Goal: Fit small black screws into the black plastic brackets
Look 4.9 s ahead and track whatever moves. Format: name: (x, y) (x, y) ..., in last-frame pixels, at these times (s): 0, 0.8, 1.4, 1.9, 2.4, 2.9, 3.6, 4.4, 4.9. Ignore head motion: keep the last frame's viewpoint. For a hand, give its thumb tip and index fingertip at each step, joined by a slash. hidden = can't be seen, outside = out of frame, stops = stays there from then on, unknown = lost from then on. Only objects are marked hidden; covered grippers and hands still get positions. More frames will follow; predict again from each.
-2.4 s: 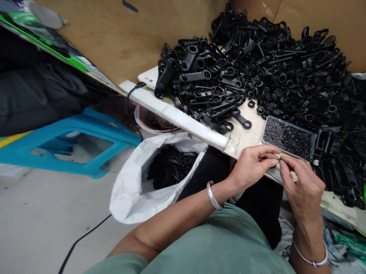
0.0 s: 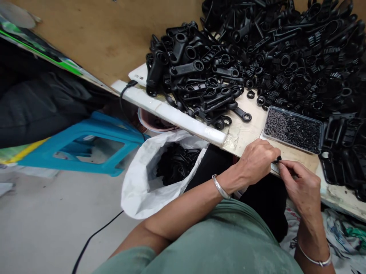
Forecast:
left hand: (270, 154)/(273, 159) (271, 156)/(273, 154) (265, 162)/(270, 159) (266, 162)/(270, 159) (265, 162)/(269, 160) (266, 162)/(270, 160) (265, 162)/(270, 162) (263, 162)/(268, 167) (264, 165)/(270, 170)
right hand: (280, 165)/(278, 166) (283, 167)/(280, 168) (278, 164)/(276, 163) (275, 163)/(273, 162) (275, 162)/(273, 162) (276, 161)/(274, 163) (276, 162)/(275, 171) (274, 162)/(272, 168) (274, 164)/(282, 156)

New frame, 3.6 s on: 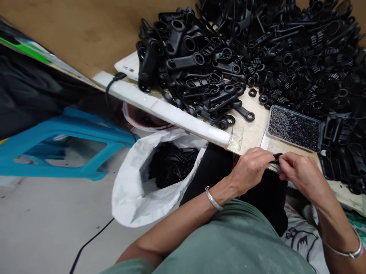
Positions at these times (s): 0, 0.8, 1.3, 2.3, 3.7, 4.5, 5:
left hand: (271, 161)/(275, 161) (268, 162)/(272, 166) (272, 165)/(277, 169) (279, 177)/(284, 178) (255, 104)/(277, 93) (276, 144)/(278, 151) (261, 148)/(271, 148)
right hand: (280, 160)/(279, 169) (277, 161)/(275, 167) (281, 163)/(286, 155) (286, 165)/(293, 159) unknown

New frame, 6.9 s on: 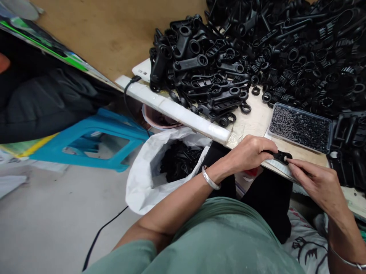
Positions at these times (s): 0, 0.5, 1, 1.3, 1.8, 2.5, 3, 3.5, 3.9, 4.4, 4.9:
left hand: (271, 156)/(277, 156) (272, 155)/(276, 155) (272, 155)/(274, 157) (273, 153)/(275, 154) (285, 124)/(282, 133) (282, 129)/(283, 139) (290, 128)/(295, 133) (291, 156)/(287, 148) (285, 153)/(290, 151) (282, 149)/(287, 147) (268, 153)/(272, 152)
right hand: (291, 168)/(287, 161) (288, 165)/(283, 160) (285, 163)/(282, 165) (288, 164)/(283, 163) (306, 139)/(304, 135) (315, 135)/(309, 132) (317, 142)/(313, 146) (295, 159)/(298, 151) (291, 152)/(292, 148) (305, 144)/(308, 139) (292, 164)/(289, 163)

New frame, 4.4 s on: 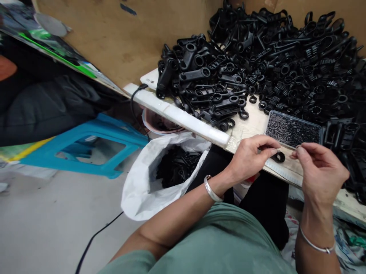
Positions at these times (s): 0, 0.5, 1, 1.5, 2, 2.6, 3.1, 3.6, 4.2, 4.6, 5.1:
small black screw: hidden hidden hidden hidden hidden (298, 149) (270, 164) (266, 165) (266, 164) (266, 164) (268, 165)
left hand: (277, 151)/(281, 149) (264, 155)/(267, 154) (246, 148)/(242, 145) (240, 143)/(235, 139) (254, 153)/(251, 148) (270, 161)/(265, 155) (271, 166)/(265, 159) (270, 166)/(264, 161) (270, 164)/(264, 160) (272, 166)/(265, 161) (272, 165)/(268, 164)
right hand: (296, 146)/(300, 142) (287, 166)/(284, 165) (276, 171)/(274, 169) (304, 141)/(302, 140) (299, 144)/(296, 143) (298, 150)/(301, 146) (270, 168)/(274, 164) (266, 168)/(271, 165) (265, 168)/(269, 164) (265, 167)/(269, 165) (269, 167)/(269, 167)

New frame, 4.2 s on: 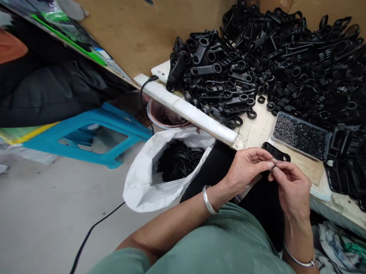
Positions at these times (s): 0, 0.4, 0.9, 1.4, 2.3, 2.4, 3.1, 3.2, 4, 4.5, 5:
black plastic bracket: (276, 151) (276, 151) (276, 151) (276, 151) (281, 155) (280, 156) (283, 162) stops
small black screw: (273, 164) (274, 164) (276, 166) (278, 168) (297, 170) (297, 170) (289, 165) (290, 165) hidden hidden hidden
left hand: (280, 165)/(272, 161) (282, 167)/(273, 162) (281, 166)/(276, 165) (278, 168)/(282, 169) (275, 156)/(282, 152) (272, 154)/(278, 150) (276, 163)/(276, 168) (276, 164)/(276, 167) (278, 165)/(280, 164) stops
right hand: (272, 169)/(276, 165) (272, 168)/(276, 166) (276, 168)/(275, 168) (279, 167)/(277, 169) (298, 171)/(296, 171) (299, 170)/(297, 171) (292, 168)/(289, 168) (292, 168)/(289, 168) (287, 168)/(286, 169) (289, 170)/(284, 167) (289, 167)/(287, 170)

